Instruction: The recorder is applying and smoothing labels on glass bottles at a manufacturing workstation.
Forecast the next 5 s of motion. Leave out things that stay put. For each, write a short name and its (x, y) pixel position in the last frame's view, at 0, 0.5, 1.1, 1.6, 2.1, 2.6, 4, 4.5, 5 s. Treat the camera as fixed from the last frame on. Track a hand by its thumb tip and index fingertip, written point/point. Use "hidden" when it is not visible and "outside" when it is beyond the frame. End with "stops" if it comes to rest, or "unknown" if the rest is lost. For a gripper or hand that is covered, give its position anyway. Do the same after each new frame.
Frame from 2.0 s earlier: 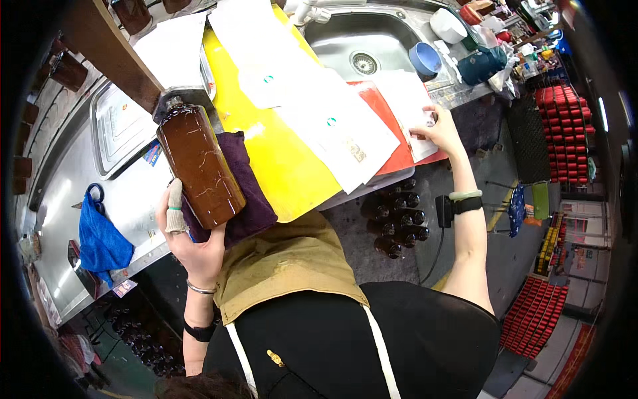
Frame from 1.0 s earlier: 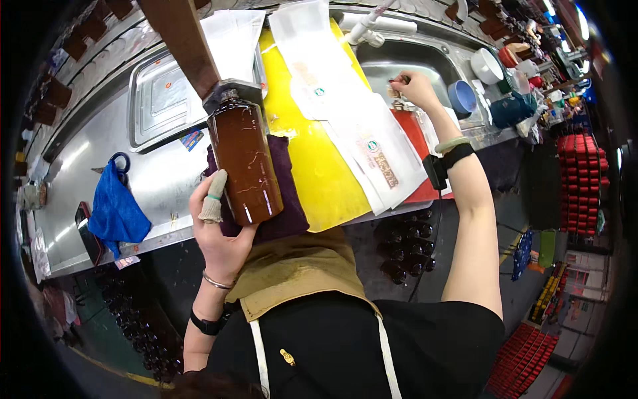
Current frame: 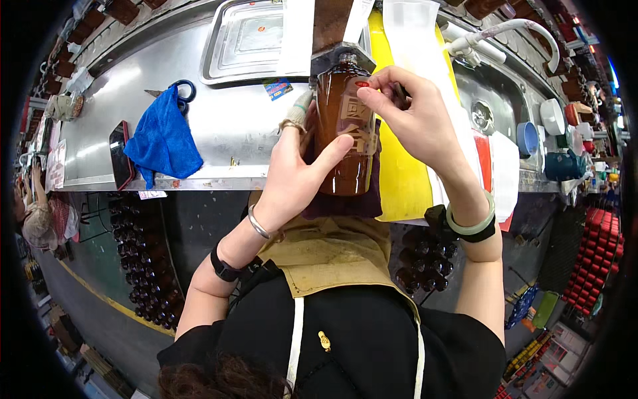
dark green scraper card: (400, 96) (393, 86) (393, 88) (399, 120) (395, 126) stops
left hand: (348, 145)/(317, 99) (352, 142)/(322, 101) (350, 146)/(318, 104) (337, 118)/(319, 91) (339, 117)/(320, 93) (337, 115)/(322, 93) (322, 106)/(320, 90) (337, 116)/(318, 91) (338, 115)/(320, 91)
right hand: (364, 95)/(371, 93) (351, 79)/(364, 78) (349, 83)/(365, 80) (367, 100)/(376, 89) (356, 118)/(376, 90) (358, 114)/(373, 83) stops

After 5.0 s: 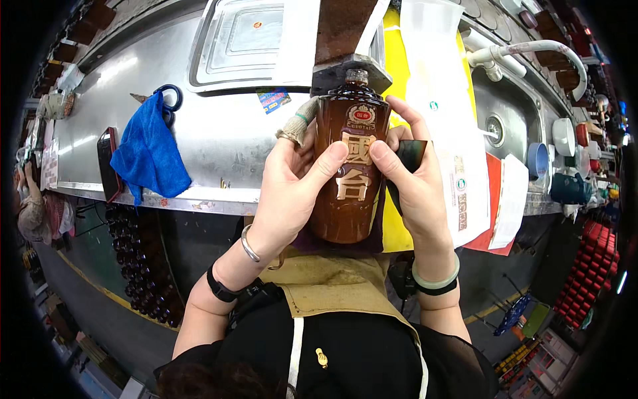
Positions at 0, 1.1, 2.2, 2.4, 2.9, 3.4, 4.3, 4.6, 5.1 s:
dark green scraper card: (410, 161) (410, 160) (410, 158) (410, 158) (411, 156) (414, 136) (383, 69) (427, 87) (407, 173)
left hand: (343, 146)/(323, 108) (344, 148)/(321, 107) (344, 138)/(321, 103) (343, 139)/(320, 102) (341, 139)/(320, 101) (356, 148)/(324, 104) (358, 145)/(334, 108) (338, 140)/(323, 108) (342, 172)/(319, 122)
right hand: (368, 147)/(386, 104) (365, 151)/(386, 105) (367, 146)/(385, 105) (367, 146)/(385, 105) (367, 144)/(385, 105) (366, 121)/(380, 100) (412, 80)/(381, 54) (441, 75)/(422, 48) (363, 174)/(382, 129)

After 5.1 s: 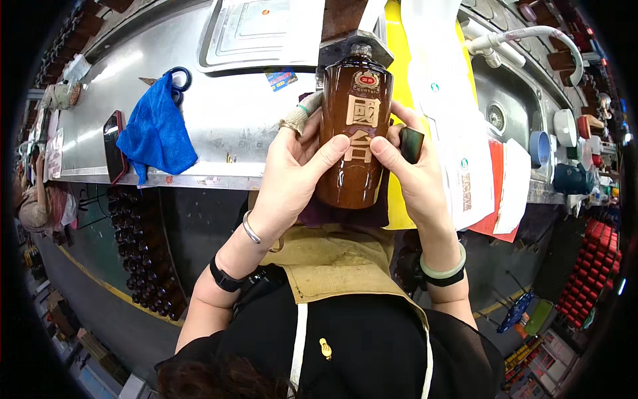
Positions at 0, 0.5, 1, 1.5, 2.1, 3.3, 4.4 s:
dark green scraper card: (411, 145) (407, 130) (359, 183) (416, 134) (405, 122) (391, 69) (427, 135)
left hand: (347, 139)/(325, 97) (361, 149)/(324, 94) (351, 229)/(306, 109) (352, 188)/(321, 118) (341, 185)/(342, 132) (262, 232)/(274, 106) (383, 222)/(380, 153)
right hand: (368, 142)/(385, 105) (408, 111)/(408, 79) (372, 221)/(351, 208) (418, 136)/(437, 106) (402, 123)/(422, 106) (392, 77)/(394, 61) (437, 126)/(444, 112)

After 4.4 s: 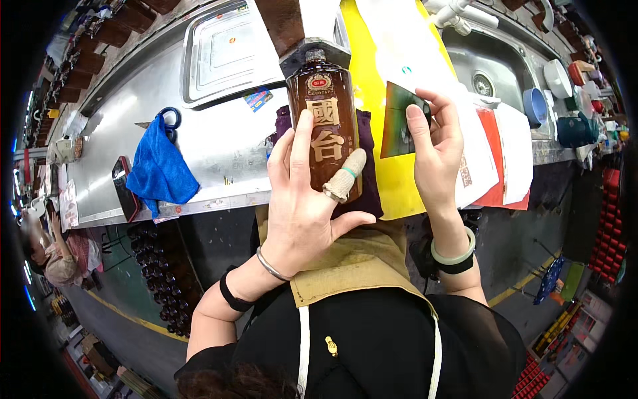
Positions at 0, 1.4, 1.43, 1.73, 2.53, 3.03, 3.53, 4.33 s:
gold band label with green seal: (453, 140) (453, 140) (453, 140) (453, 140) (453, 140) (453, 140) (453, 140) (466, 115)
dark green scraper card: (402, 120) (393, 127) (394, 127) (392, 120) (328, 79) (339, 178) (482, 85) (480, 80)
left hand: (374, 213)/(356, 147) (366, 158)/(319, 101) (366, 158)/(319, 98) (361, 143)/(306, 89) (331, 195)/(286, 136) (324, 188)/(287, 135) (320, 189)/(287, 137) (324, 193)/(291, 139)
right hand: (409, 108)/(414, 93) (405, 115)/(403, 101) (405, 115)/(403, 100) (400, 112)/(402, 85) (348, 93)/(329, 89) (367, 158)/(353, 158) (446, 100)/(465, 102) (462, 92)/(464, 93)

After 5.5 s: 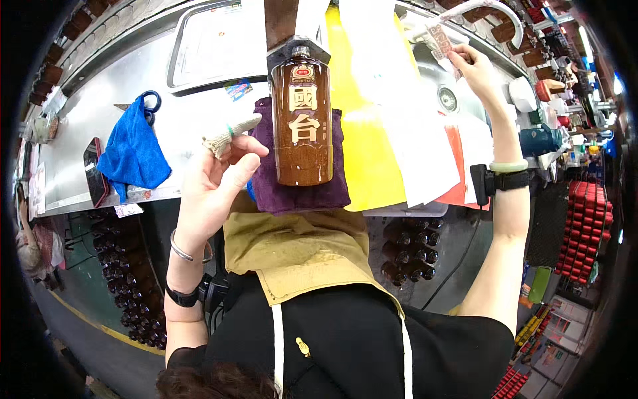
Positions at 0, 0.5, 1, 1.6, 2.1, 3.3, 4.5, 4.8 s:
gold band label with green seal: (441, 42) (440, 77) (388, 112) (342, 138) (295, 162) (305, 159) stops
dark green scraper card: hidden hidden (425, 92) (391, 116) (375, 153) (365, 164) stops
left hand: (253, 160)/(254, 130) (264, 145)/(265, 113) (354, 50)/(378, 82) (309, 125)/(302, 101) (277, 161)/(273, 138) stops
right hand: (445, 57)/(443, 58) (449, 68)/(448, 69) (385, 93)/(377, 90) (349, 128)/(352, 123) (344, 155)/(353, 153) (335, 153)/(338, 159) stops

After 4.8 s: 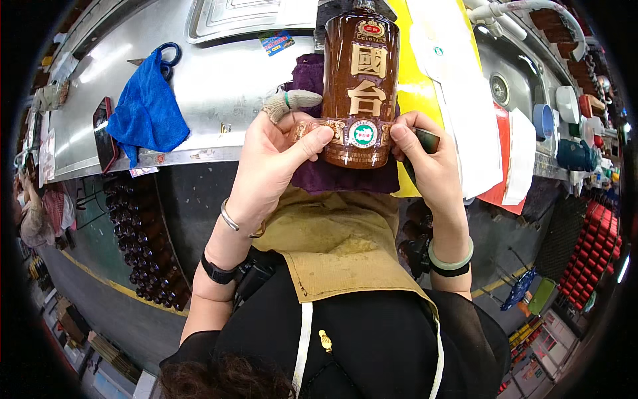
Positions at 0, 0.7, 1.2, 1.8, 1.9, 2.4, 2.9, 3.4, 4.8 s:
gold character label with red crest: (368, 68) (368, 68) (368, 68) (368, 68) (368, 68) (368, 68) (368, 68) (368, 68) (393, 50)
gold band label with green seal: (363, 135) (362, 134) (362, 134) (363, 135) (362, 135) (363, 136) (362, 134) (362, 134) (399, 121)
left hand: (328, 132)/(313, 100) (327, 131)/(312, 97) (326, 130)/(311, 98) (326, 132)/(312, 99) (326, 132)/(312, 99) (327, 132)/(313, 100) (328, 131)/(314, 100) (328, 130)/(310, 103) (361, 196)/(331, 121)
right hand: (390, 126)/(388, 135) (389, 125)/(388, 135) (389, 126)/(388, 136) (390, 127)/(389, 136) (390, 127)/(389, 136) (390, 127)/(389, 138) (389, 128)/(392, 136) (391, 129)/(390, 136) (361, 161)/(399, 87)

